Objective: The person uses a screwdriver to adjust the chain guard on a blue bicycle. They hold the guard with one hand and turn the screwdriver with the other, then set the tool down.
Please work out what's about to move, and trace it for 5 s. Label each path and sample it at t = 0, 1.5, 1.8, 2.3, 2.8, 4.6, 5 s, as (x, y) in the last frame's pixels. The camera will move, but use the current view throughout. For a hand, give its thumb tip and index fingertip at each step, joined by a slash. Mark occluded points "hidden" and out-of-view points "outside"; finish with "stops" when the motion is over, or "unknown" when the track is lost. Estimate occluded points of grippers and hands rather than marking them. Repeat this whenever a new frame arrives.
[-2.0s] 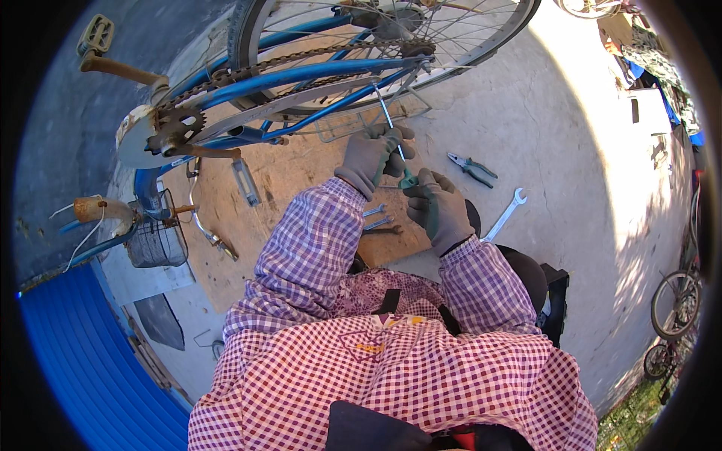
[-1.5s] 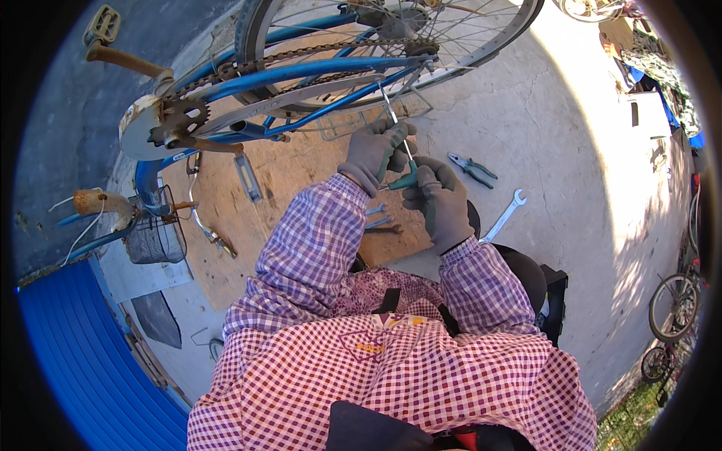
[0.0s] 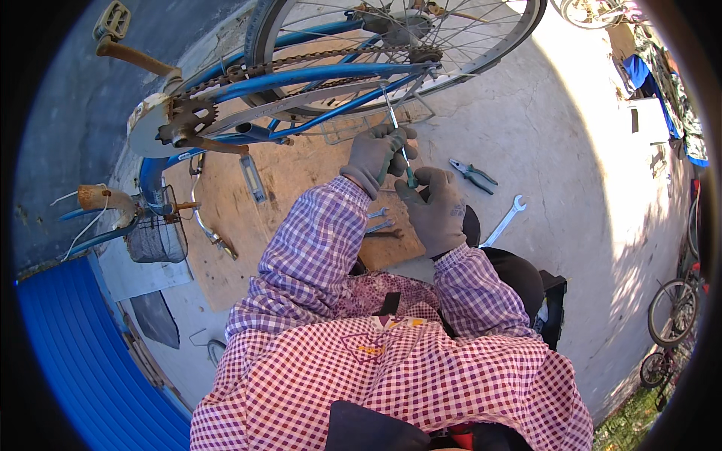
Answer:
green T-handle driver: (402, 147) (401, 144) (399, 145) (404, 143) (402, 142) (425, 281) (463, 243)
left hand: (402, 131)/(412, 136) (400, 131)/(410, 134) (400, 129)/(409, 135) (402, 128)/(410, 131) (404, 127)/(411, 131) (285, 235)/(286, 240) (269, 248)/(277, 239)
right hand: (400, 189)/(419, 174) (426, 175)/(444, 168) (394, 189)/(415, 164) (427, 169)/(414, 166) (415, 171)/(409, 167) (423, 306)/(421, 286) (471, 268)/(463, 252)

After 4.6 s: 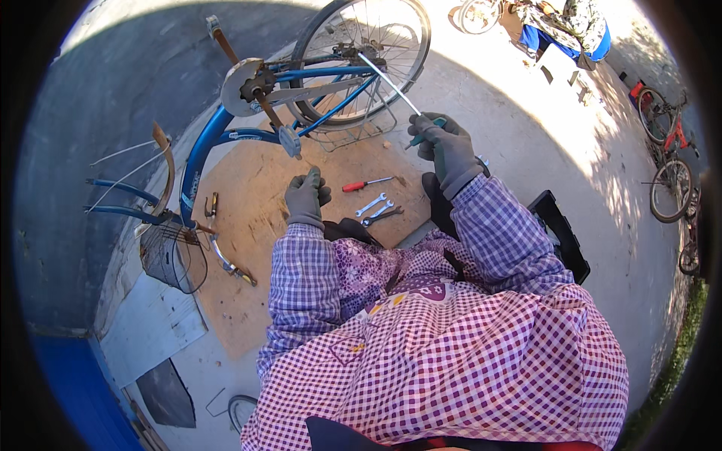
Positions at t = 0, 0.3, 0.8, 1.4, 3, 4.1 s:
green T-handle driver: (411, 105) (421, 92) (387, 78) (361, 88) (397, 113) (359, 106)
left hand: (315, 166)/(314, 177) (303, 178)/(307, 180) (315, 173)/(310, 193) (326, 175)/(318, 194) unknown
right hand: (419, 122)/(413, 122) (433, 102)/(426, 102) (399, 86)/(394, 89) (377, 96)/(370, 104) (400, 127)/(400, 125) (370, 118)/(368, 116)

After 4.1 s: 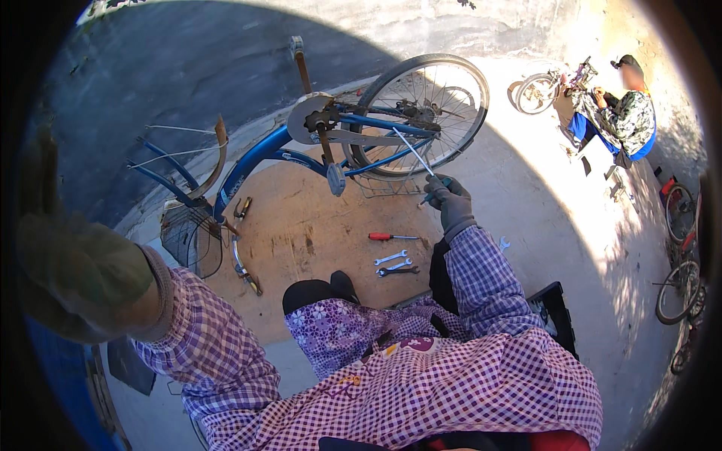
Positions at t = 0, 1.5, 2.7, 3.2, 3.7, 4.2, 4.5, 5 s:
green T-handle driver: (425, 165) (424, 152) (394, 235) (399, 245) (366, 252) (363, 223) (379, 201) (396, 193)
small screw: hidden hidden (243, 325) (250, 311) (261, 288) (284, 247) (295, 211) (316, 194)
right hand: (432, 178)/(430, 176) (443, 143)/(428, 149) (400, 218)/(401, 222) (405, 233)/(405, 234) (381, 238)/(375, 239) (392, 213)/(380, 211) (410, 198)/(395, 192) (425, 192)/(414, 187)

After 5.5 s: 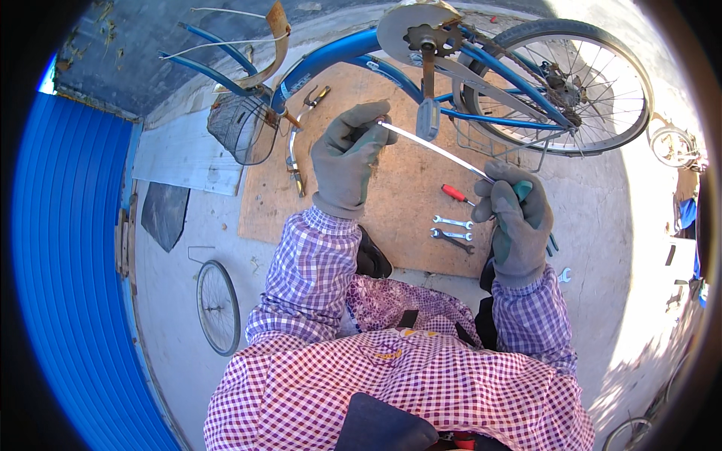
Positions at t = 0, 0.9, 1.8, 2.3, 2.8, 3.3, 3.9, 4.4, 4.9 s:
green T-handle driver: (467, 166) (452, 180) (444, 172) (568, 377) hidden hidden hidden hidden hidden
left hand: (380, 127)/(379, 107) (374, 128)/(368, 107) (359, 132)/(363, 120) (372, 134)/(381, 128) (340, 162)/(346, 148) (407, 167)/(416, 158) (384, 192)/(391, 182) (401, 206)/(395, 202) (396, 206)/(396, 196)
right hand: (499, 188)/(496, 170) (467, 207)/(475, 186) (472, 184)/(460, 176) (570, 388)/(567, 384) (534, 399)/(525, 408) (576, 373)/(576, 370) (460, 206)/(465, 204) (434, 199)/(436, 205) (440, 215)/(454, 213)

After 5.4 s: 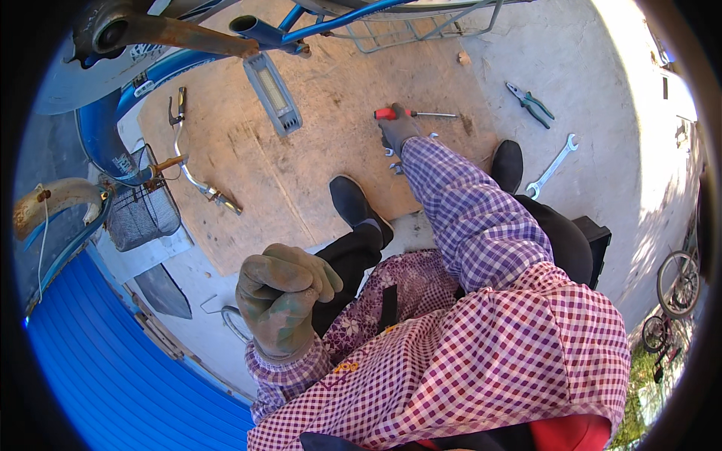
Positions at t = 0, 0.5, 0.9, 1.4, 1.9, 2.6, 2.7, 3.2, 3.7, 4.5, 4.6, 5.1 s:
red-handled screwdriver: (412, 113) (417, 124) (419, 179) (415, 409) (418, 420) (395, 406) (395, 401) (398, 363) (395, 334) (393, 333) (394, 329) (428, 323)
small screw: hidden hidden (281, 249) (287, 204) (300, 140) (293, 157) (292, 156) (277, 162) hidden hidden hidden hidden
left hand: (309, 293)/(299, 279) (298, 285)/(291, 265) (285, 260)/(280, 230) (280, 167)/(277, 130) (293, 159)/(282, 116) (290, 174)/(275, 129) (290, 173)/(275, 129) (274, 177)/(260, 139) (231, 223)/(192, 159) (234, 207)/(283, 168) (235, 206)/(284, 170) (186, 260)/(226, 201)
right hand: (376, 121)/(385, 110) (386, 127)/(395, 128) (428, 169)/(429, 130) (486, 347)/(487, 275) (472, 324)/(478, 274) (451, 317)/(460, 272) (446, 312)/(462, 269) (446, 282)/(462, 243) (448, 271)/(450, 224) (448, 275)/(447, 222) (448, 272)/(447, 223) (503, 268)/(506, 226)

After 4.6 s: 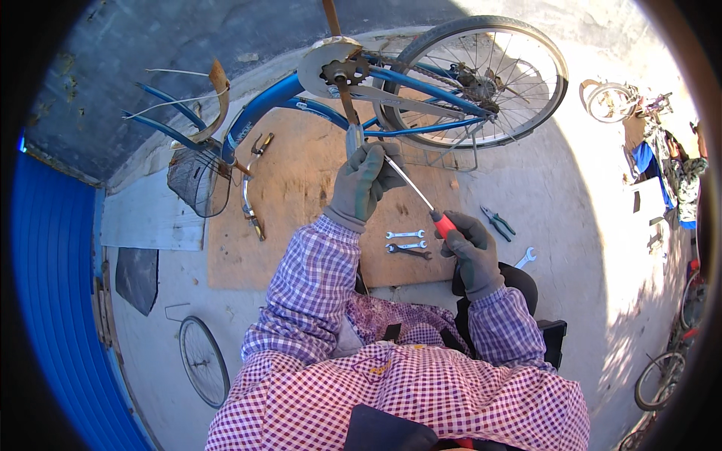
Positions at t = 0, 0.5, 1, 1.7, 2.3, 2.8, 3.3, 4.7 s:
red-handled screwdriver: (434, 214) (452, 188) (471, 104) (465, 63) (469, 73) (467, 77) (464, 71) (442, 63)
small screw: hidden hidden hidden hidden hidden (369, 53) hidden (356, 60)
left hand: (372, 148)/(393, 148) (381, 124)/(401, 119) (378, 63)/(398, 55) (369, 40)/(386, 37) (370, 45)/(387, 40) (369, 50)/(382, 41) (356, 55)/(381, 43) (350, 60)/(382, 51)
right hand: (453, 239)/(448, 217) (480, 206)/(478, 200) (510, 116)/(502, 112) (494, 56)/(496, 56) (499, 67)/(496, 69) (497, 69)/(491, 73) (496, 62)/(495, 66) (469, 60)/(486, 51)

